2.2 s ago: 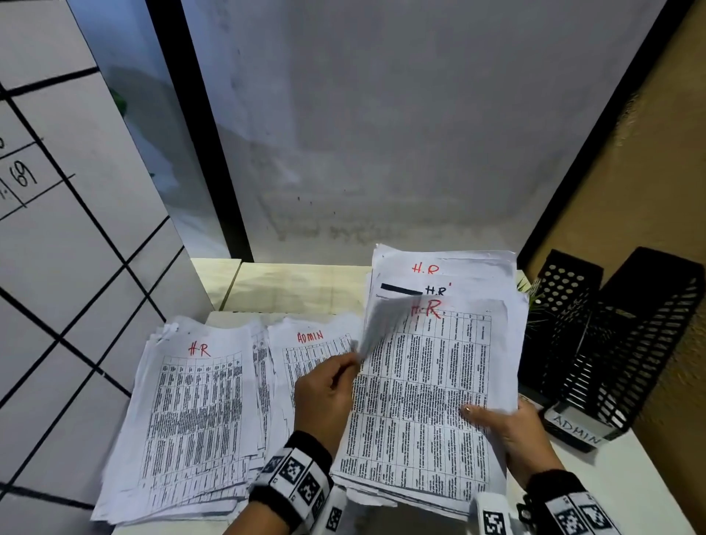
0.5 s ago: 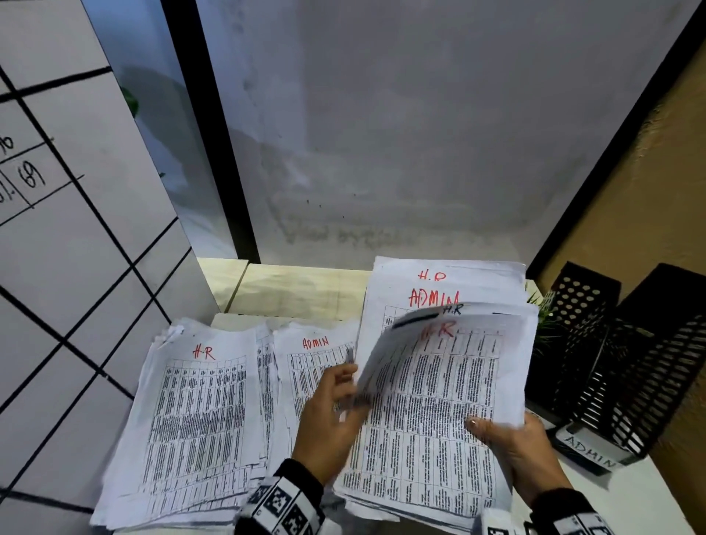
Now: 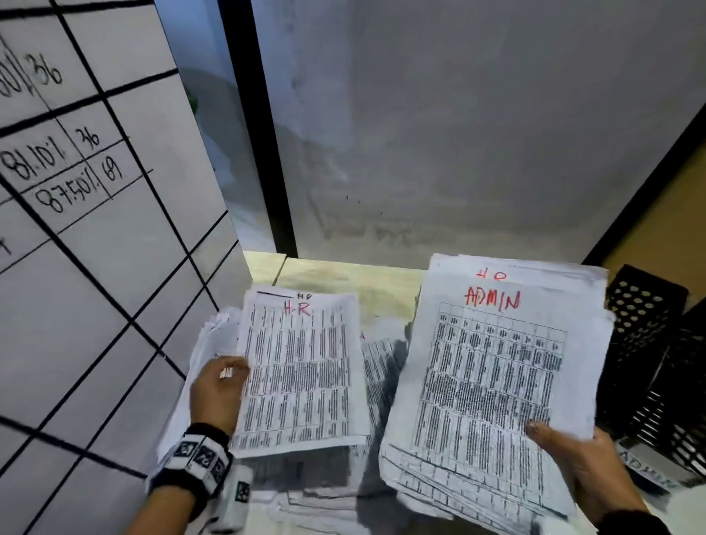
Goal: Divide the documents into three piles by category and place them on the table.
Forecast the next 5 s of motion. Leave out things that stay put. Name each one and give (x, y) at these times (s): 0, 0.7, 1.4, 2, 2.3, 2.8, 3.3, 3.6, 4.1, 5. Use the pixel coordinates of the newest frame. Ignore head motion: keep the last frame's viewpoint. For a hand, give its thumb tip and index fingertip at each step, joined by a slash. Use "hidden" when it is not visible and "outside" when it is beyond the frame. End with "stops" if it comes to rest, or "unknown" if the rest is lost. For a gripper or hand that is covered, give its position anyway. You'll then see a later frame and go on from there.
stack of mixed printed documents: (496, 392) (462, 397) (473, 397) (473, 394) (476, 396) (480, 391) (477, 392) (481, 389) (566, 379) (487, 389)
H.R sheets with black marking: (300, 373) (259, 405) stops
ADMIN printed sheets: (494, 397) (464, 410) (485, 419) (481, 411) (487, 411) (493, 403) (495, 391) (500, 406) (434, 373) (376, 368)
HR printed sheets: hidden hidden hidden hidden hidden hidden hidden hidden (560, 390) (479, 394)
left hand: (249, 370)/(251, 368) (380, 371)/(369, 364) (392, 372)/(395, 351) (395, 371)/(386, 359) (394, 376)/(402, 364) (411, 372)/(423, 369) (412, 395)/(425, 388) (416, 429)/(415, 395) (344, 353)/(347, 348) (422, 358)/(404, 359)
right hand: (532, 438)/(530, 417) (501, 436)/(511, 425) (501, 441)/(510, 418) (503, 435)/(511, 419) (504, 438)/(512, 410) (509, 432)/(516, 409) (511, 436)/(507, 404) (510, 426)/(510, 410) (574, 424)/(567, 409) (519, 429)/(518, 404)

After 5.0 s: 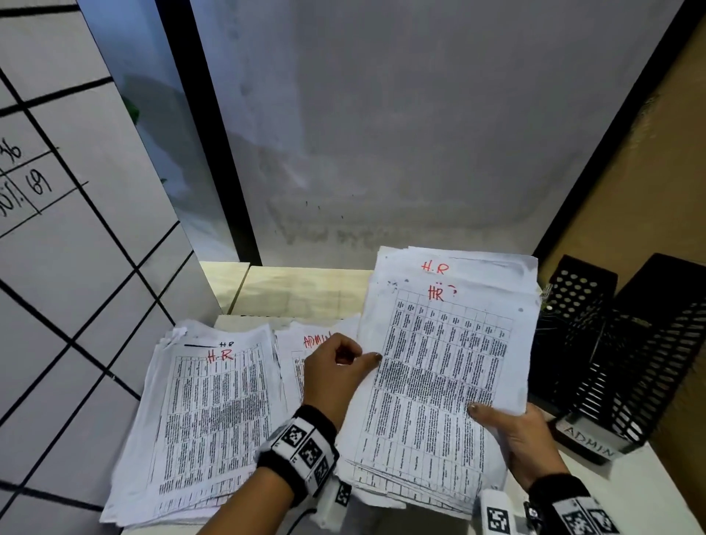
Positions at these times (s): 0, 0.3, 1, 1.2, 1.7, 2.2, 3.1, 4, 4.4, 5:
stack of mixed printed documents: (439, 381) (436, 378) (433, 376) (435, 375) (439, 376) (434, 380) (445, 388) (437, 394) (433, 399) (426, 395)
HR printed sheets: (432, 386) (428, 388) (432, 404) (435, 409) (434, 395) (423, 388) (235, 394) (216, 414) stops
ADMIN printed sheets: hidden hidden hidden hidden hidden hidden (437, 405) (431, 412) (424, 417) (419, 422)
left hand: (377, 356)/(359, 358) (369, 359)/(355, 361) (378, 404)/(392, 395) (385, 378)/(387, 399) (366, 363)/(358, 360) (372, 379)/(372, 355) (175, 401)/(189, 379) (374, 364)/(355, 352) (366, 373)/(372, 355) (370, 375)/(353, 376)
right hand: (470, 416)/(470, 392) (464, 416)/(464, 392) (461, 417)/(460, 396) (471, 406)/(463, 401) (458, 416)/(460, 395) (459, 414)/(460, 390) (473, 420)/(472, 402) (467, 423)/(471, 400) (462, 424)/(465, 405) (452, 430)/(458, 412)

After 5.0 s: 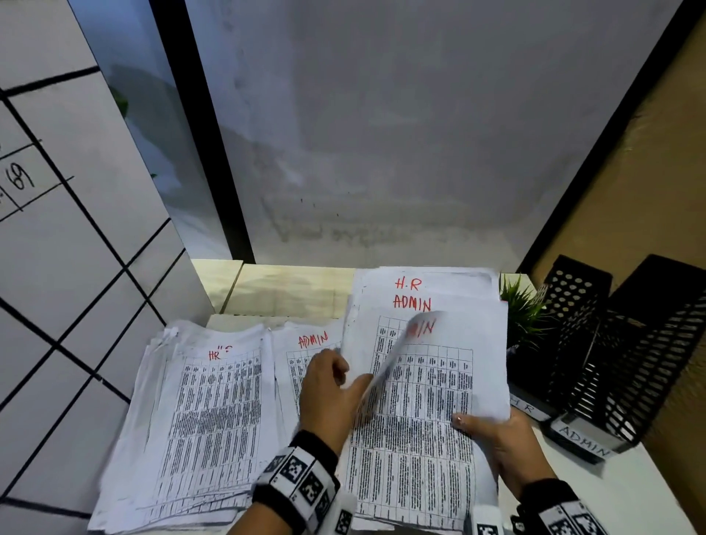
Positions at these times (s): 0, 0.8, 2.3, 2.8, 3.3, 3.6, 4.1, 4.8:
stack of mixed printed documents: (425, 397) (423, 399) (416, 409) (381, 311) (488, 391) (515, 379) (441, 388) (416, 402)
ADMIN printed sheets: (417, 425) (417, 419) (418, 427) (414, 449) (383, 423) (325, 394) (295, 375) (295, 375)
H.R printed sheets: hidden hidden hidden hidden hidden (510, 391) (439, 398) (411, 410)
left hand: (368, 377)/(351, 378) (352, 376)/(350, 352) (379, 387)/(374, 372) (369, 400)/(367, 384) (333, 372)/(330, 365) (284, 358)/(280, 362) (347, 328)/(363, 336) (350, 358)/(346, 340)
right hand: (451, 433)/(455, 414) (448, 431)/(454, 417) (456, 426)/(463, 406) (477, 428)/(466, 420) (482, 433)/(481, 404) (537, 413)/(540, 417) (473, 418)/(478, 377) (451, 417)/(457, 391)

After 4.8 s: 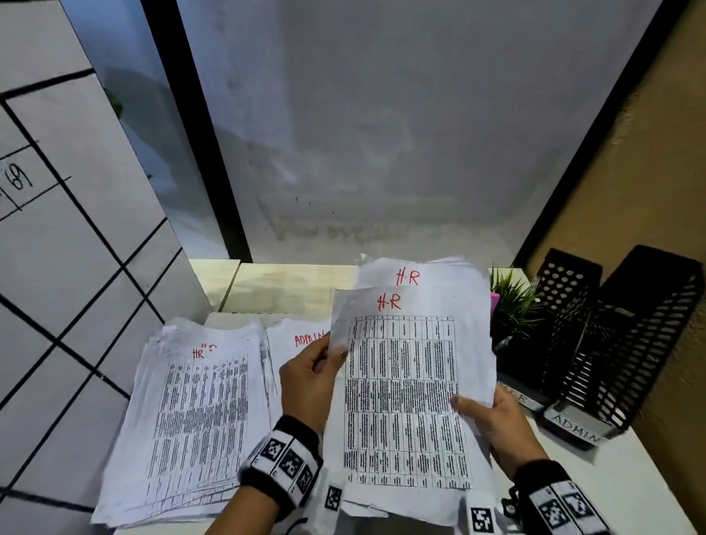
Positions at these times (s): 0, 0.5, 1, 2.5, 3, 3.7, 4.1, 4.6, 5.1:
stack of mixed printed documents: (410, 392) (412, 390) (413, 394) (444, 370) (416, 387) (403, 398) (404, 390) (412, 394) (385, 405)
H.R printed sheets: (404, 397) (403, 405) (403, 407) (322, 415) (218, 416) (207, 423) (207, 423) hidden hidden
H.R printed sheet: hidden hidden hidden (438, 374) (408, 386) (400, 395) (391, 429) (228, 425) (195, 419)
left hand: (345, 350)/(340, 332) (347, 359)/(359, 395) (335, 358)/(339, 347) (239, 380)/(245, 385) (179, 409)/(166, 416) (335, 388)/(336, 376) (307, 404)/(317, 391) (161, 431)/(147, 424) (335, 387)/(307, 350)
right hand: (444, 405)/(451, 381) (446, 412)/(445, 387) (452, 412)/(453, 394) (458, 410)/(454, 393) (448, 416)/(448, 403) (439, 420)/(438, 403) (444, 406)/(440, 395) (445, 405)/(446, 395) (418, 418)/(421, 393)

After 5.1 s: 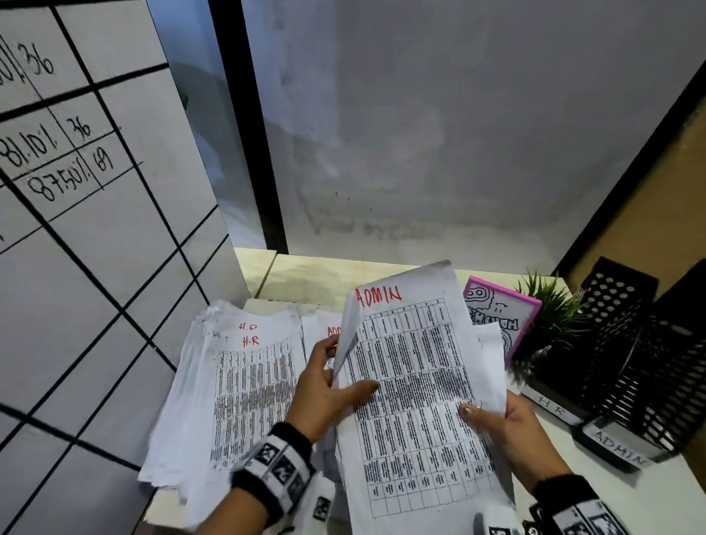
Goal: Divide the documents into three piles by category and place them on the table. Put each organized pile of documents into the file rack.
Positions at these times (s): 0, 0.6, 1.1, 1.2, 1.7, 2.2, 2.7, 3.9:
stack of mixed printed documents: (421, 399) (410, 426) (409, 419) (401, 422) (374, 415) hidden hidden hidden
pile of ADMIN documents: (318, 333) (318, 333) (318, 333) (318, 333) (331, 366) (336, 380) (328, 377) (427, 362)
pile of H.R documents: (237, 397) (237, 397) (237, 397) (237, 397) (237, 397) (235, 393) (234, 397) (280, 400)
left hand: (373, 376)/(345, 339) (351, 367)/(354, 352) (358, 374)/(352, 371) (350, 363)/(345, 373) (281, 347)/(288, 350) (217, 446)/(155, 463) (207, 436)/(167, 453) (247, 441)/(200, 448)
right hand: (456, 415)/(457, 391) (492, 372)/(470, 365) (471, 388)/(455, 379) (459, 377)/(446, 382) (415, 409)/(414, 397) (399, 380)/(413, 362) (383, 385)/(402, 388) (503, 387)/(516, 381)

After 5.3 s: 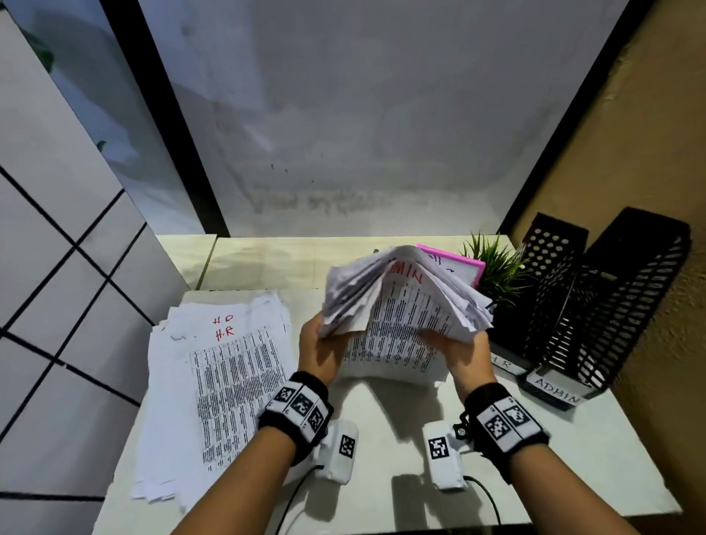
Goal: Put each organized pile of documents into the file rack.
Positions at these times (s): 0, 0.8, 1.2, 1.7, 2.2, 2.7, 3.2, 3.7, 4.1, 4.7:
pile of ADMIN documents: (403, 314) (391, 307) (421, 323) (516, 317) (620, 290) (668, 282) (625, 271) (635, 312) stops
pile of H.R documents: (218, 392) (218, 392) (218, 392) (218, 392) (218, 392) (218, 392) (218, 392) (218, 392) (218, 392) (234, 392)
left hand: (355, 323)/(349, 306) (361, 326)/(355, 329) (419, 349)/(408, 330) (517, 319)/(497, 313) (603, 266)/(609, 267) (602, 314)/(637, 262) (613, 313)/(603, 302) (541, 371)/(532, 359) (250, 391)/(250, 387) (207, 428)/(173, 410)
right hand: (412, 329)/(435, 310) (437, 365)/(443, 357) (508, 369)/(501, 353) (604, 366)/(582, 356) (611, 381)/(604, 375) (605, 379)/(598, 379) (596, 376)/(588, 377) (592, 385)/(588, 397) (538, 381)/(539, 427) (303, 397)/(302, 398)

